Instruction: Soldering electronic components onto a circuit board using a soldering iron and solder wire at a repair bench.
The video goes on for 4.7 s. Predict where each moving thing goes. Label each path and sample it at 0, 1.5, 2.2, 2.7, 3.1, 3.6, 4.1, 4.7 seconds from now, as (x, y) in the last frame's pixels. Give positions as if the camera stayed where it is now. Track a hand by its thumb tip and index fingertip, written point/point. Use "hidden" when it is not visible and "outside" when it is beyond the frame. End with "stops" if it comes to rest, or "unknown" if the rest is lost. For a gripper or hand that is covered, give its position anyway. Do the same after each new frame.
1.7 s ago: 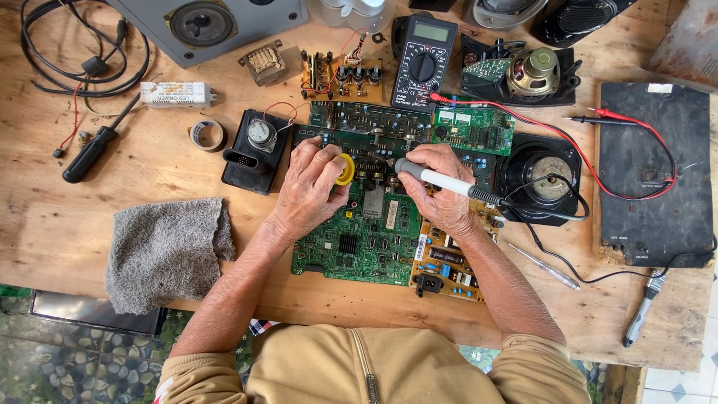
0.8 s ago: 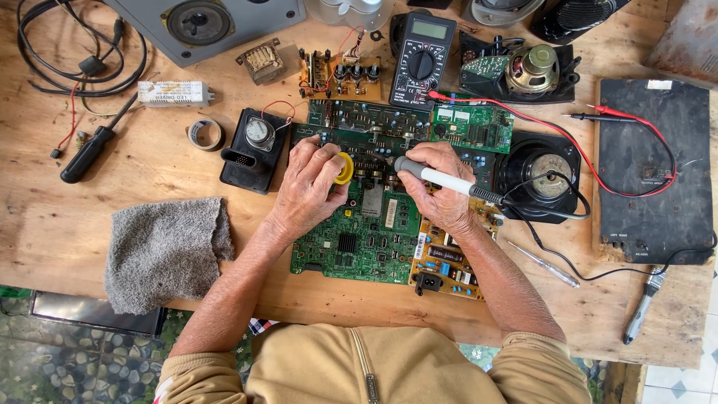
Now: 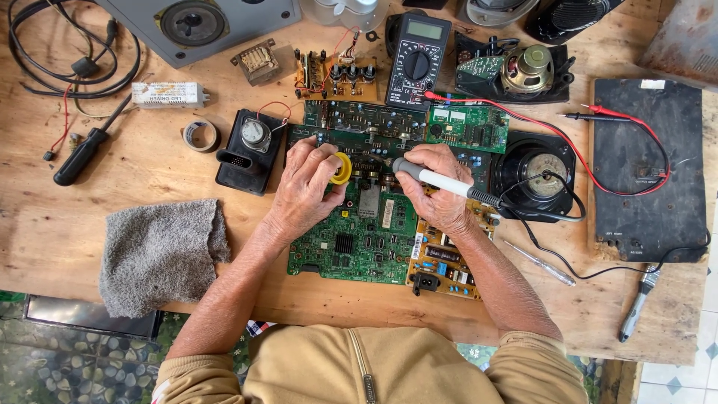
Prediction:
white and grey soldering iron: (430, 177) (428, 178) (424, 177) (425, 177) (429, 175) (427, 177) (427, 178) (445, 172)
left hand: (342, 174)/(340, 163) (341, 176)/(339, 161) (342, 174)/(340, 162) (341, 172)/(337, 158) (344, 172)/(340, 159) (346, 174)/(340, 159) (346, 176)/(338, 156) (345, 176)/(325, 152)
right hand: (399, 168)/(410, 155) (400, 169)/(409, 155) (398, 170)/(404, 155) (398, 167)/(403, 155) (401, 166)/(408, 152) (400, 166)/(404, 154) (400, 169)/(405, 156) (418, 162)/(427, 148)

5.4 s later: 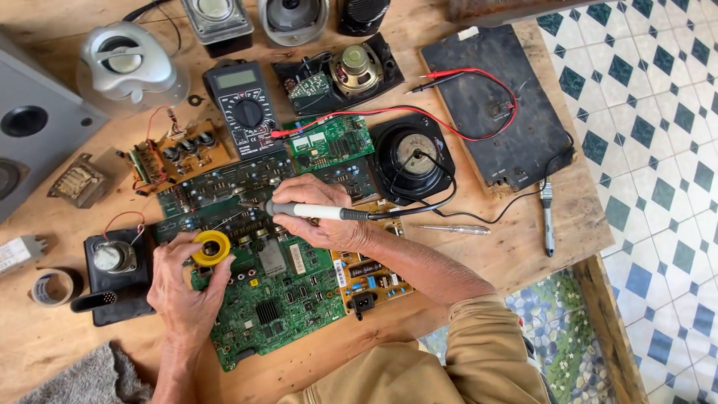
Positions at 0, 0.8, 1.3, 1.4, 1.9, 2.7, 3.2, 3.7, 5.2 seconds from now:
white and grey soldering iron: (303, 210) (291, 221) (287, 222) (288, 221) stops
right hand: (277, 219)/(279, 196) (264, 232)/(265, 204) (264, 230)/(266, 212) stops

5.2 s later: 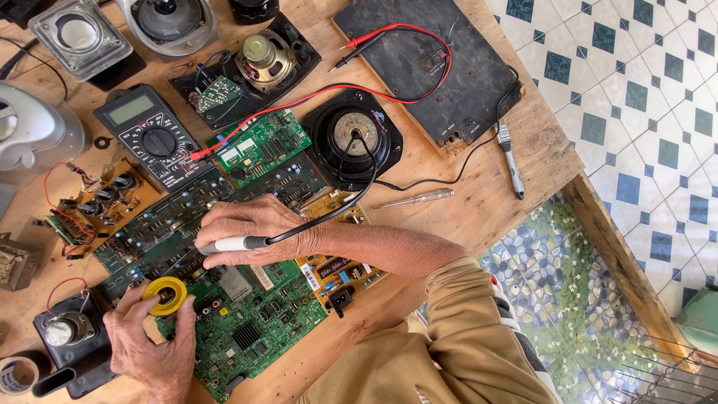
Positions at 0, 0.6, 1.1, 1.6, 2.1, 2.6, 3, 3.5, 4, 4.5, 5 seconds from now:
left hand: (187, 290)/(154, 298) (188, 291)/(151, 299) (187, 292)/(152, 301) (188, 292)/(153, 299) (175, 302)/(147, 311) (178, 297)/(146, 300) (180, 291)/(151, 291) (180, 288)/(159, 285) (172, 289)/(156, 286) (166, 292)/(149, 288) (166, 293)/(149, 290)
right hand: (207, 267)/(199, 244) (208, 266)/(200, 244) (209, 267)/(200, 245) (207, 267)/(200, 242) (198, 262)/(193, 247) (200, 257)/(201, 238) (199, 260)/(198, 242) (196, 261)/(198, 247) (194, 266)/(192, 257) stops

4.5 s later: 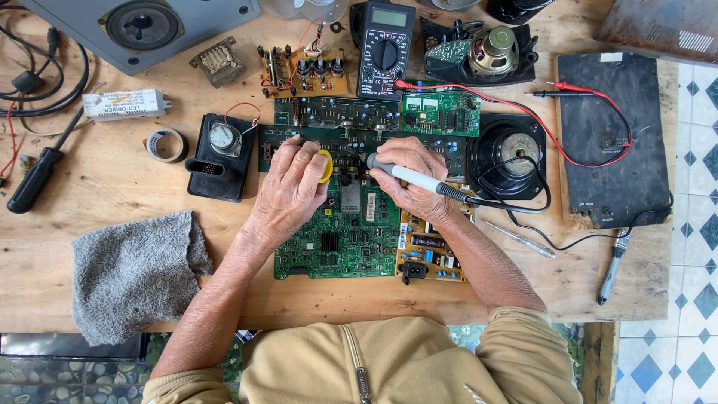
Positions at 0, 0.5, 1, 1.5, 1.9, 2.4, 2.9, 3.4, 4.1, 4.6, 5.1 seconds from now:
white and grey soldering iron: (403, 173) (403, 172) (423, 158) (432, 147) (430, 144) (427, 147) (425, 147) (424, 146) (423, 146) (420, 147) (427, 147)
yellow solder wire spool: (321, 166) (320, 166) (317, 165) (329, 158) (340, 148) (341, 150) (339, 150) (335, 149) stops
left hand: (321, 169)/(324, 156) (320, 170)/(323, 158) (320, 170)/(319, 158) (327, 162)/(332, 150) (336, 147)/(342, 138) (338, 147)/(344, 137) (336, 149)/(342, 139) (331, 150)/(337, 140) stops
right hand: (371, 166)/(377, 158) (369, 165)/(375, 157) (393, 151)/(399, 144) (405, 136)/(412, 134) (403, 136)/(410, 133) (401, 138)/(407, 133) (396, 140)/(403, 133) (396, 139)/(402, 133) (394, 139)/(401, 132) (392, 141)/(399, 134) (398, 141)/(405, 132)

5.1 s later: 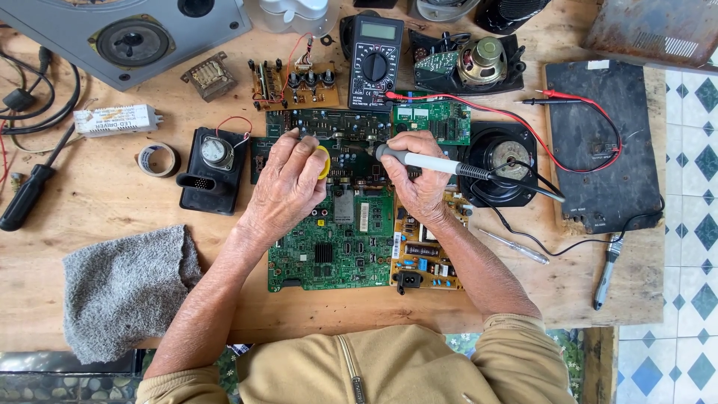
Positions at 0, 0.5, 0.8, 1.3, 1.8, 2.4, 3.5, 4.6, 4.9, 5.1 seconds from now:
white and grey soldering iron: (415, 159) (421, 158) (422, 159) (423, 160) (488, 159) (497, 205) (483, 198) stops
yellow solder wire spool: (321, 163) (323, 167) (326, 170) (326, 172) (329, 173) (383, 192) (394, 185) (395, 182) hidden hidden
left hand: (317, 162)/(322, 155) (322, 174)/(324, 160) (323, 178)/(326, 165) (327, 179)/(328, 165) (329, 183)/(331, 169) (383, 201)/(388, 190) (389, 183)/(398, 180) (390, 177)/(397, 175) (385, 175)/(395, 173) (383, 176)/(393, 174)
right hand: (387, 153)/(393, 145) (393, 152)/(399, 146) (394, 152)/(400, 148) (396, 152)/(401, 150) (460, 151)/(459, 146) (465, 193)/(475, 187) (452, 186)/(465, 181) (449, 186)/(462, 182) stops

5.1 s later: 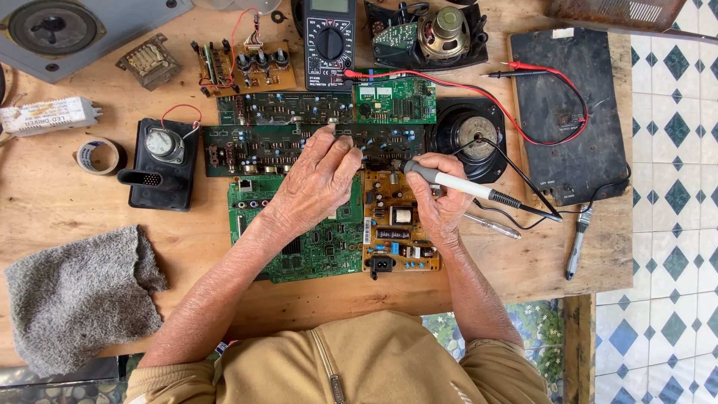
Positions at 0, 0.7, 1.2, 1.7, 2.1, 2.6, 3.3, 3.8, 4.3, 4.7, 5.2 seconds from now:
white and grey soldering iron: (445, 180) (443, 172) (446, 172) (439, 170) (429, 167) (425, 165) (416, 163) (422, 161) (470, 172) (461, 182) (416, 193)
yellow solder wire spool: hidden hidden hidden hidden hidden hidden (328, 158) (326, 159) (298, 158) (280, 180) (260, 189)
left hand: (345, 160)/(354, 157) (336, 162)/(348, 156) (332, 162)/(342, 153) (334, 157)/(341, 147) (334, 158)/(341, 149) (326, 156)/(334, 145) (323, 156)/(329, 147) (321, 160)/(325, 147) (300, 169)/(299, 154) (286, 193)/(281, 176) (270, 201)/(262, 187)
right hand: (410, 169)/(424, 163) (409, 165)/(422, 157) (411, 165)/(423, 157) (403, 161)/(418, 152) (392, 159)/(406, 149) (390, 157)/(402, 148) (380, 157)/(394, 146) (388, 155)/(401, 144) (433, 164)/(446, 156) (424, 175)/(436, 167) (379, 189)/(392, 178)

